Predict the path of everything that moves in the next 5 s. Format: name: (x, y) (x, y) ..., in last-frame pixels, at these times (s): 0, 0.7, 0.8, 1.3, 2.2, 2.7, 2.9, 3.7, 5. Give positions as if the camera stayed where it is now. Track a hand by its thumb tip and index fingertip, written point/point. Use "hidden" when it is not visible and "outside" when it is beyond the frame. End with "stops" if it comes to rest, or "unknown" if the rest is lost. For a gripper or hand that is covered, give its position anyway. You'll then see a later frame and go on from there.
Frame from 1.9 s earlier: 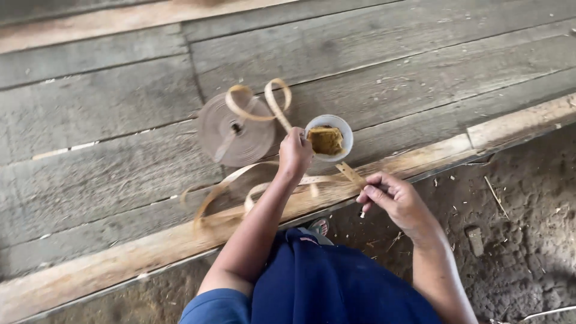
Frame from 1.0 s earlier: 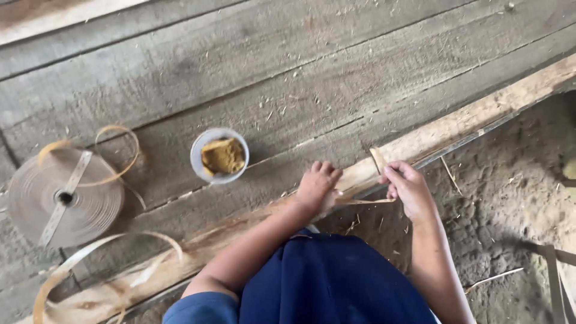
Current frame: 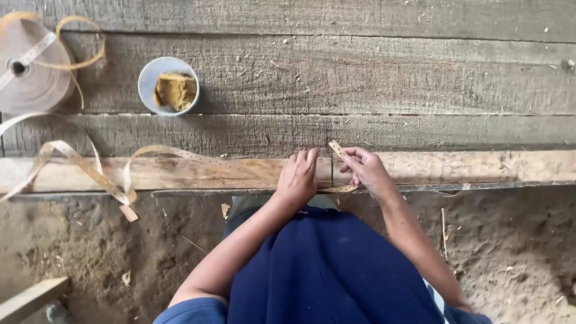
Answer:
long perforated paper tape strip: (157, 149) (156, 154) (156, 154) (161, 151) (185, 158) (194, 163) (186, 169) (189, 157) (172, 147)
left hand: (312, 177)/(314, 155) (320, 172)/(312, 163) (326, 171)/(313, 163) (329, 171)/(315, 165) (341, 172)/(329, 165) (327, 167)/(324, 160) (324, 171)/(314, 156) (354, 190)/(353, 163) (319, 188)/(322, 186)
right hand: (345, 157)/(342, 153) (338, 173)/(339, 175) (338, 174)/(339, 176) (340, 173)/(345, 178) (348, 178)/(350, 178) (346, 174)/(359, 173) (338, 176)/(354, 174) (371, 152)/(372, 150) (343, 162)/(337, 162)

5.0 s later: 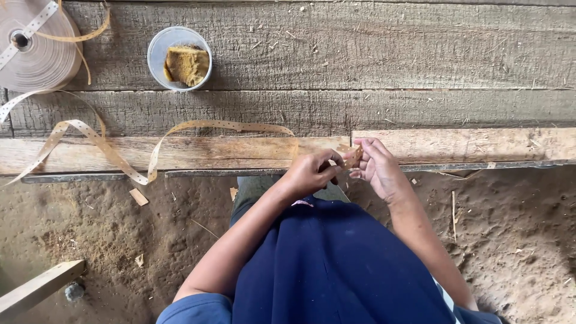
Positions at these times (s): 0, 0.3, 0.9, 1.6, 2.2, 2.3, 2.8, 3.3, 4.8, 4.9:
long perforated paper tape strip: (184, 125) (182, 125) (181, 126) (177, 127) (177, 126) (182, 125) (187, 113) (180, 111) (38, 94) (47, 89)
left hand: (338, 167)/(341, 165) (336, 166)/(334, 166) (336, 158)/(329, 155) (334, 156)/(328, 155) (333, 167)/(331, 165) (337, 172)/(336, 170) (348, 187)/(347, 179) (336, 173)/(341, 158) (133, 54)/(156, 40) (169, 89)/(177, 61)
right hand: (363, 140)/(355, 141) (356, 149)/(362, 144) (353, 143)/(362, 145) (340, 113)/(343, 110) (327, 111)/(333, 103) (327, 112)/(332, 102) (330, 110)/(332, 104) (349, 98)/(350, 88) (123, 13)/(134, 20) outside

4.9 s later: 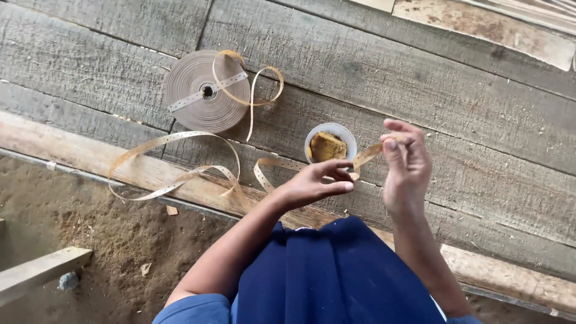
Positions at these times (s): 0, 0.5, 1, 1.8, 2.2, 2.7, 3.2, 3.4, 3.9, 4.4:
long perforated paper tape strip: (262, 163) (285, 151) (248, 163) (216, 147) (277, 164) (233, 153) (421, 64) (395, 74) (388, 85) (387, 93)
left hand: (350, 190)/(353, 165) (333, 176)/(332, 181) (314, 165)/(313, 175) (304, 125)/(307, 149) (371, 155)/(375, 150) (440, 119)/(454, 104) (397, 26)/(391, 2) (398, 25)/outside (389, 19)/outside (394, 19)/outside
right hand: (389, 139)/(382, 143) (412, 114)/(408, 117) (376, 130)/(379, 113) (322, 183)/(321, 142) (421, 96)/(399, 84) (548, 19)/(539, 23) outside/(455, 4) outside/(428, 0) outside/(409, 5) (408, 13)/(406, 18)

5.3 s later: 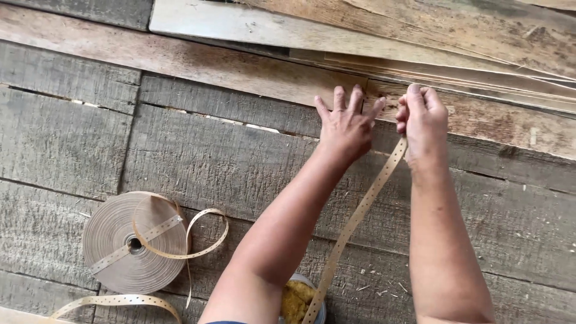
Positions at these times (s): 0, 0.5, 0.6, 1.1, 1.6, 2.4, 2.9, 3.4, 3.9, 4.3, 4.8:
long perforated paper tape strip: (356, 219) (329, 260) (331, 247) (297, 214) (295, 207) (297, 196) (299, 196) (309, 198) (310, 200) (310, 202) (307, 204)
left hand: (369, 126)/(377, 107) (379, 160)/(382, 143) (373, 153)/(375, 142) (330, 129)/(333, 127) (328, 111)/(325, 110) (324, 109)/(319, 108) (323, 107)/(318, 107) (328, 120)/(327, 110) (336, 127)/(345, 109) (350, 117)/(359, 97) (347, 118)/(351, 95)
right hand: (413, 86)/(402, 105) (433, 74)/(418, 91) (430, 75)/(417, 90) (390, 81)/(395, 83) (373, 88)/(387, 72) (364, 106)/(366, 92) (350, 116)/(357, 94) (350, 118)/(351, 98) (349, 120)/(348, 97) (367, 110)/(367, 89) (373, 105)/(374, 87)

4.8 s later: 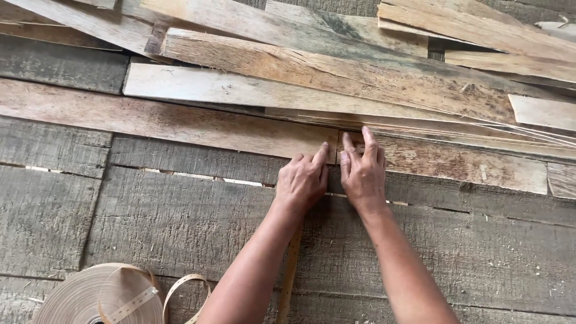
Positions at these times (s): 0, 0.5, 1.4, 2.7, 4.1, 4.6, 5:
long perforated paper tape strip: (292, 257) outside outside outside outside outside (571, 290)
left hand: (324, 166)/(325, 145) (321, 190)/(315, 146) outside outside outside outside (538, 209)/(555, 186)
right hand: (345, 152)/(344, 136) (358, 165)/(348, 148) outside outside outside outside outside

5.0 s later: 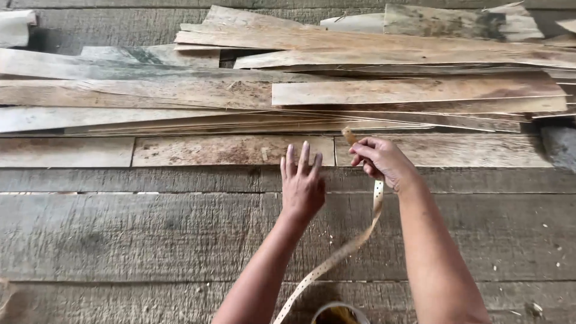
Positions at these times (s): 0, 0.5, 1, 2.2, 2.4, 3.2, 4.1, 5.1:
long perforated paper tape strip: (342, 253) (322, 229) (330, 230) (317, 256) (314, 260) (326, 158) (287, 288) (291, 264)
left hand: (321, 180)/(321, 156) (334, 174)/(341, 145) (333, 174)/(341, 146) (338, 178)/(341, 175) (334, 182)/(336, 177) (312, 167)/(310, 164) (309, 167)/(310, 163) (314, 165)/(312, 163)
right hand: (353, 145)/(354, 149) (346, 154)/(349, 155) (348, 158)/(353, 163) (364, 130)/(359, 140) (354, 139)/(352, 148) (343, 144)/(356, 145) (329, 153)/(353, 143) (301, 116)/(305, 94)

